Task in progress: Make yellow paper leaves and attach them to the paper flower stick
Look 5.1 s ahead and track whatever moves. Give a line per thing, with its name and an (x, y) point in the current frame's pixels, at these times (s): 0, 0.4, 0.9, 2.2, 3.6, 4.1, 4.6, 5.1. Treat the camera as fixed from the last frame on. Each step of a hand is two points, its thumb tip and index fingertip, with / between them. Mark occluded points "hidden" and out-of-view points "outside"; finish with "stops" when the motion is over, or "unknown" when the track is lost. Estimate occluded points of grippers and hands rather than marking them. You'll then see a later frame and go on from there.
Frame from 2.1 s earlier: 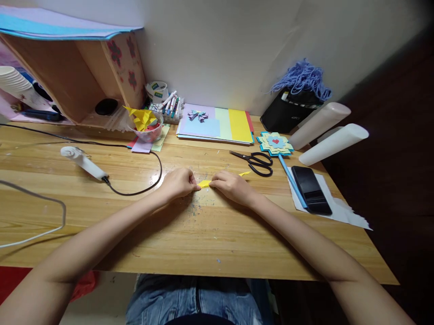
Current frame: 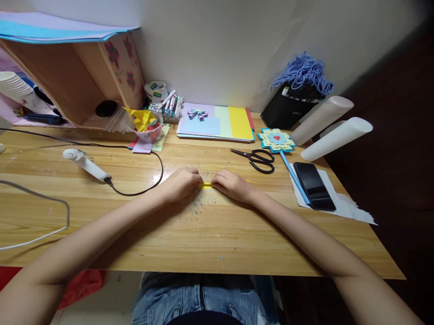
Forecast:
yellow pleated paper leaves: (207, 184) (207, 187) (207, 186) (205, 181) (209, 166) (209, 170) stops
left hand: (198, 183)/(202, 187) (199, 193)/(199, 192) (204, 184)/(202, 186) (200, 182)/(200, 187) (215, 170)/(216, 169) (212, 172)/(211, 172) (211, 176)/(215, 180) (210, 178)/(215, 173)
right hand: (214, 184)/(213, 186) (216, 189)/(216, 192) (212, 185)/(213, 186) (209, 180)/(210, 182) (218, 170)/(216, 169) (217, 173)/(216, 172) (219, 178)/(213, 175) (218, 182)/(210, 180)

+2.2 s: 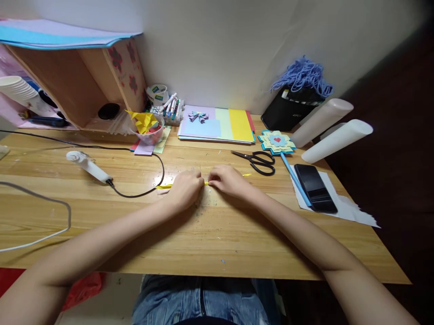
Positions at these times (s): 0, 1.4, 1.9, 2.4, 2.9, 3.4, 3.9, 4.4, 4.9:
yellow pleated paper leaves: (206, 183) (210, 168) (210, 172) (211, 173) (211, 175) (212, 172) (213, 171) (212, 175) (212, 175)
left hand: (200, 184)/(201, 189) (216, 172)/(217, 171) (213, 174)/(212, 174) (212, 178)/(215, 181) (211, 180)/(216, 175) (211, 176)/(215, 173) (214, 175)/(214, 176) (213, 178)/(212, 180) (213, 184)/(213, 181)
right hand: (210, 182)/(211, 183) (219, 172)/(216, 171) (218, 175)/(216, 173) (219, 180)/(214, 177) (219, 184)/(211, 182) (214, 174)/(216, 167) (216, 172)/(216, 175) (214, 174)/(213, 179) (211, 176)/(211, 177)

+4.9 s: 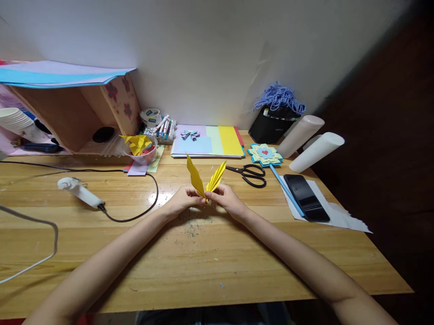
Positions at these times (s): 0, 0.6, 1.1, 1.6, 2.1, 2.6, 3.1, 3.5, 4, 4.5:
yellow pleated paper leaves: (205, 193) (203, 196) (206, 193) (203, 198) (202, 204) (206, 205) (210, 201) (209, 183) (209, 169) (223, 154)
left hand: (207, 202)/(208, 199) (203, 202)/(201, 203) (206, 199)/(209, 195) (199, 174)/(196, 179) (179, 159)/(179, 166) (181, 163)/(183, 167) (195, 154)/(198, 152) (192, 143)/(194, 146) (212, 172)/(214, 173) (225, 153)/(223, 154)
right hand: (205, 194)/(205, 195) (204, 203)/(198, 202) (205, 200)/(199, 198) (202, 204)/(203, 207) (203, 212)/(199, 208) (205, 213)/(204, 212) (212, 207)/(210, 212) (210, 191)/(207, 191) (209, 174)/(206, 180) (268, 167)/(267, 161)

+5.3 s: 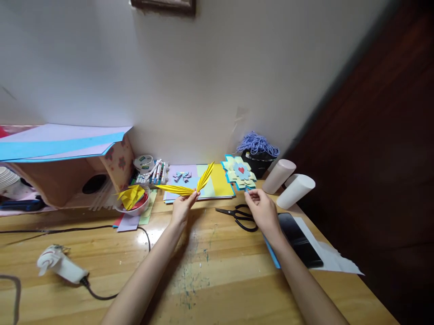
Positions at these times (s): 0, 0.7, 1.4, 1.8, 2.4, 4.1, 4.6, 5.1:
yellow pleated paper leaves: (195, 191) (177, 185) (172, 183) (169, 183) (168, 182) (174, 198) (177, 202) (167, 193)
paper flower on blue stick: (243, 179) (191, 176) (190, 176) (190, 178) (190, 179) (186, 181) stops
left hand: (197, 192)/(196, 190) (191, 190)/(189, 189) (193, 189)/(192, 190) (190, 189)/(188, 187) (191, 191)/(189, 188) (188, 191)/(188, 191) (185, 201)/(184, 196) (183, 195)/(186, 197)
right hand: (245, 193)/(248, 196) (194, 193)/(195, 193) (193, 193)/(195, 194) (192, 194)/(194, 194) (193, 194)/(195, 194) (191, 195)/(193, 197) stops

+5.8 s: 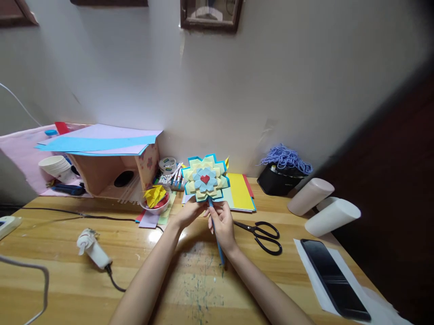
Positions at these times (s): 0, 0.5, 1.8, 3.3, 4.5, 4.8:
yellow pleated paper leaves: (226, 165) (231, 189) (182, 183) hidden (199, 190) (205, 191)
paper flower on blue stick: (207, 188) (210, 186) (206, 187) (214, 184) (226, 181) (230, 178)
left hand: (210, 201)/(210, 199) (216, 198)/(224, 206) (210, 197)/(206, 196) (213, 196)/(211, 198) (207, 189)/(208, 196) (210, 191)/(208, 192)
right hand: (211, 207)/(212, 205) (214, 205)/(215, 205) (212, 207)/(214, 206) (220, 204)/(221, 203) (226, 198)/(226, 198) (231, 196)/(230, 196)

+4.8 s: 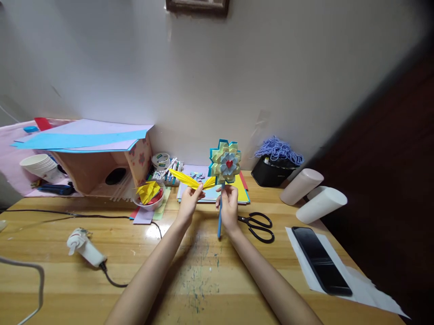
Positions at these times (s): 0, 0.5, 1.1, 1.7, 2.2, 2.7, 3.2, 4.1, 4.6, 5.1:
yellow pleated paper leaves: (199, 186) (206, 194) (170, 173) (177, 171) (180, 162) (182, 172) (182, 169) (180, 176) (195, 176) (195, 176)
paper flower on blue stick: (224, 172) (218, 174) (198, 183) (202, 181) (202, 181) (204, 181) (205, 181) (202, 182) (216, 189) (216, 188)
left hand: (204, 185)/(202, 187) (212, 198)/(211, 194) (204, 190)/(200, 179) (208, 192)/(207, 186) (207, 191)/(208, 183) (208, 193)/(209, 190) (209, 192)/(212, 192) (209, 192)/(208, 194) (219, 201)/(216, 201) (220, 200)/(218, 199)
right hand: (224, 190)/(224, 190) (221, 191)/(220, 190) (206, 201)/(207, 202) (208, 198)/(210, 200) (208, 197)/(210, 200) (208, 198)/(210, 200) (209, 197)/(211, 199) (207, 198)/(209, 199) (235, 180)/(231, 183) (236, 181)/(236, 185)

